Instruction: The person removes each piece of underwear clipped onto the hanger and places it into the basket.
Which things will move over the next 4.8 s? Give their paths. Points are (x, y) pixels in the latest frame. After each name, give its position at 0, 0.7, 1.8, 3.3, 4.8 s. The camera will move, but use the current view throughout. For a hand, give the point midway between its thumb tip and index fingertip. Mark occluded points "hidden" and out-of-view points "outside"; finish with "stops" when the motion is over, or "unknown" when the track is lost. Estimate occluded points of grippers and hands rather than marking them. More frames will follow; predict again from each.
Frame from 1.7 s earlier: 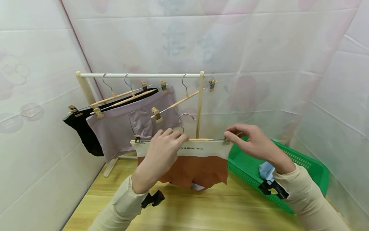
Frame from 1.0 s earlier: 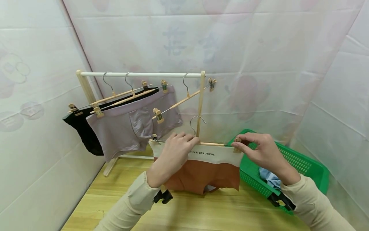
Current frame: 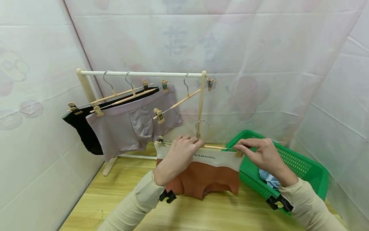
orange underwear with white waistband: (199, 172) (189, 182) (190, 183) (185, 180) (191, 185)
wooden clip hanger: (199, 146) (202, 146) (205, 147) (215, 148) (215, 149)
left hand: (197, 147) (204, 147) (206, 150) (182, 145) (182, 148)
right hand: (239, 149) (241, 150) (215, 150) (223, 153) (224, 155)

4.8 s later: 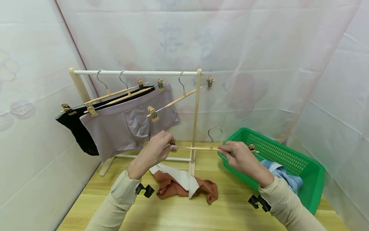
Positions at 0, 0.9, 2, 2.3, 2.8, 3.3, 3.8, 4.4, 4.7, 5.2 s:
orange underwear with white waistband: (183, 185) (183, 185) (183, 185) (183, 185) (181, 183) (199, 184) (179, 181) (191, 174) (210, 173) (244, 169)
wooden clip hanger: (212, 148) (206, 147) (202, 147) (199, 146) (197, 146) (196, 145) (197, 144) (195, 143) (194, 142) (192, 141)
left hand: (178, 148) (198, 149) (203, 149) (201, 147) (199, 147) (199, 147) (201, 147) (198, 145) (197, 144) (195, 143)
right hand: (221, 154) (216, 152) (210, 148) (203, 162) (184, 183) (177, 187) (182, 177) (200, 170) (220, 168) (251, 158)

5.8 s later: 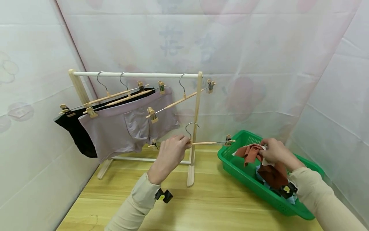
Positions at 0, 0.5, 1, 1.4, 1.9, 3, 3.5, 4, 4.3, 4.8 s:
orange underwear with white waistband: (261, 162) (251, 165) (245, 168) stops
wooden clip hanger: (191, 143) (189, 144) (188, 143) (187, 141) (184, 140) (183, 140) (173, 135) (156, 122) (145, 118) (137, 109)
left hand: (193, 146) (191, 146) (190, 145) (189, 143) (187, 142) (185, 143) (176, 136) (158, 124) (150, 120) (138, 112)
right hand: (264, 151) (251, 159) (242, 156) (228, 143) (200, 136) (194, 133) stops

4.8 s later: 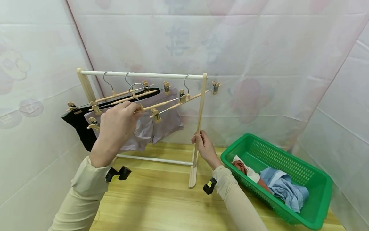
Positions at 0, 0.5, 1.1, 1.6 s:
wooden clip hanger: (140, 109) (142, 103) (152, 94) (155, 98)
left hand: (142, 112) (144, 105) (153, 97) (158, 100)

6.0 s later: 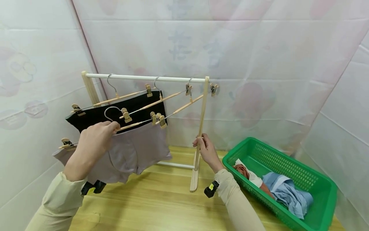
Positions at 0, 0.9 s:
lavender boxer briefs: (122, 155) (152, 173)
wooden clip hanger: (115, 130) (145, 151)
left hand: (116, 132) (145, 152)

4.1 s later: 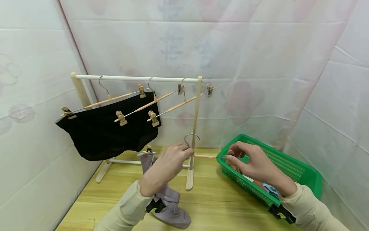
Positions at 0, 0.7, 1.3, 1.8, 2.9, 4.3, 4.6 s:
wooden clip hanger: (190, 155) (194, 157) (199, 160) (205, 157) (215, 161) stops
left hand: (189, 158) (195, 160) (201, 162) (192, 156) (180, 158) (182, 160) (186, 157)
right hand: (230, 159) (206, 160) (207, 165) (214, 162) (225, 167) stops

